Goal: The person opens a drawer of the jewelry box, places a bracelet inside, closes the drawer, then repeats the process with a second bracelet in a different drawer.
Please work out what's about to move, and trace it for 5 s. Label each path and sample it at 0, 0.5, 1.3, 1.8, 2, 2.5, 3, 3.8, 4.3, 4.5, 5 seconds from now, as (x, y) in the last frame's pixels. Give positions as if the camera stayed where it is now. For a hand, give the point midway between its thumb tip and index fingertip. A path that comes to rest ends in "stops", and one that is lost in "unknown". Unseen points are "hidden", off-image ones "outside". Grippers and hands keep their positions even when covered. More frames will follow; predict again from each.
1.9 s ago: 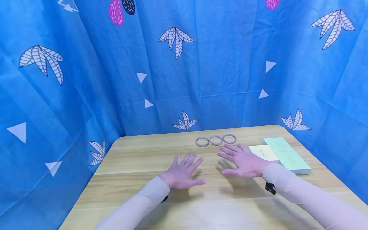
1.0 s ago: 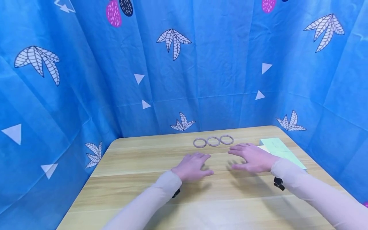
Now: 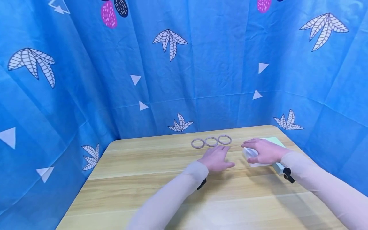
white jewelry box: (254, 157) (254, 157) (258, 154) (256, 154) (257, 154) (259, 155) (259, 156) (250, 157) (239, 156) (234, 156) (226, 157)
left hand: (231, 156) (239, 154) (249, 155) (249, 156) (250, 155) (250, 156) (250, 157) (243, 156) (235, 154) (232, 153) (224, 155)
right hand: (242, 154) (248, 154) (254, 154) (254, 155) (253, 155) (254, 156) (255, 156) (248, 155) (240, 153) (237, 153) (228, 154)

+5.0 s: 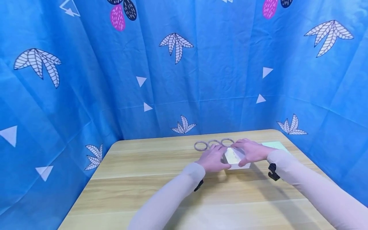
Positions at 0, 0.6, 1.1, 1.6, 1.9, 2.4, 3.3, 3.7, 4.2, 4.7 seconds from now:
white jewelry box: (236, 157) (228, 159) (219, 162) (213, 164) (209, 165) (205, 166) (197, 168) stops
left hand: (228, 157) (219, 159) (211, 161) (204, 164) (201, 165) (196, 166) (189, 167) stops
right hand: (232, 157) (223, 158) (216, 160) (209, 162) (206, 164) (201, 165) (193, 167) (192, 168) (193, 167) (197, 165)

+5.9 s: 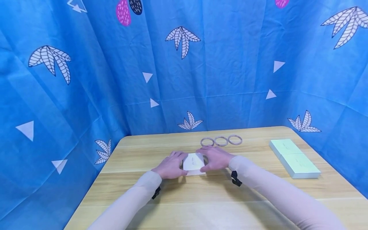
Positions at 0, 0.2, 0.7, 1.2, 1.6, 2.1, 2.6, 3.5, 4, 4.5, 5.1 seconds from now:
left hand: (186, 163) (185, 163) (185, 160) (187, 154) stops

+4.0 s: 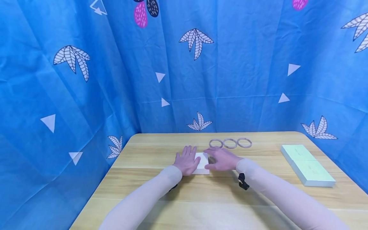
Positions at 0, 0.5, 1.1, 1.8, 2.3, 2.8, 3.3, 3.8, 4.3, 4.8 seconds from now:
right hand: (202, 159) (207, 161) (206, 161) (207, 164) (208, 163) (211, 163) (213, 164) (215, 164) stops

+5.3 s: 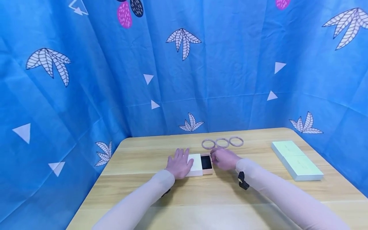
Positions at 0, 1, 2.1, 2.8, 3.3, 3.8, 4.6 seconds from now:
right hand: (212, 164) (216, 163) (219, 163) (219, 164) (217, 159) (211, 148) (204, 146)

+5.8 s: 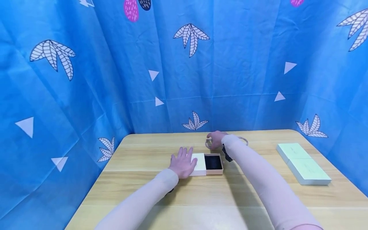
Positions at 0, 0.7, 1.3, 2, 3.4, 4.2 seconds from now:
pale purple bracelet: (211, 143) (212, 144) (212, 143) (213, 143) (216, 153) (216, 158)
right hand: (207, 144) (207, 145) (207, 144) (208, 143) (211, 154) (211, 159)

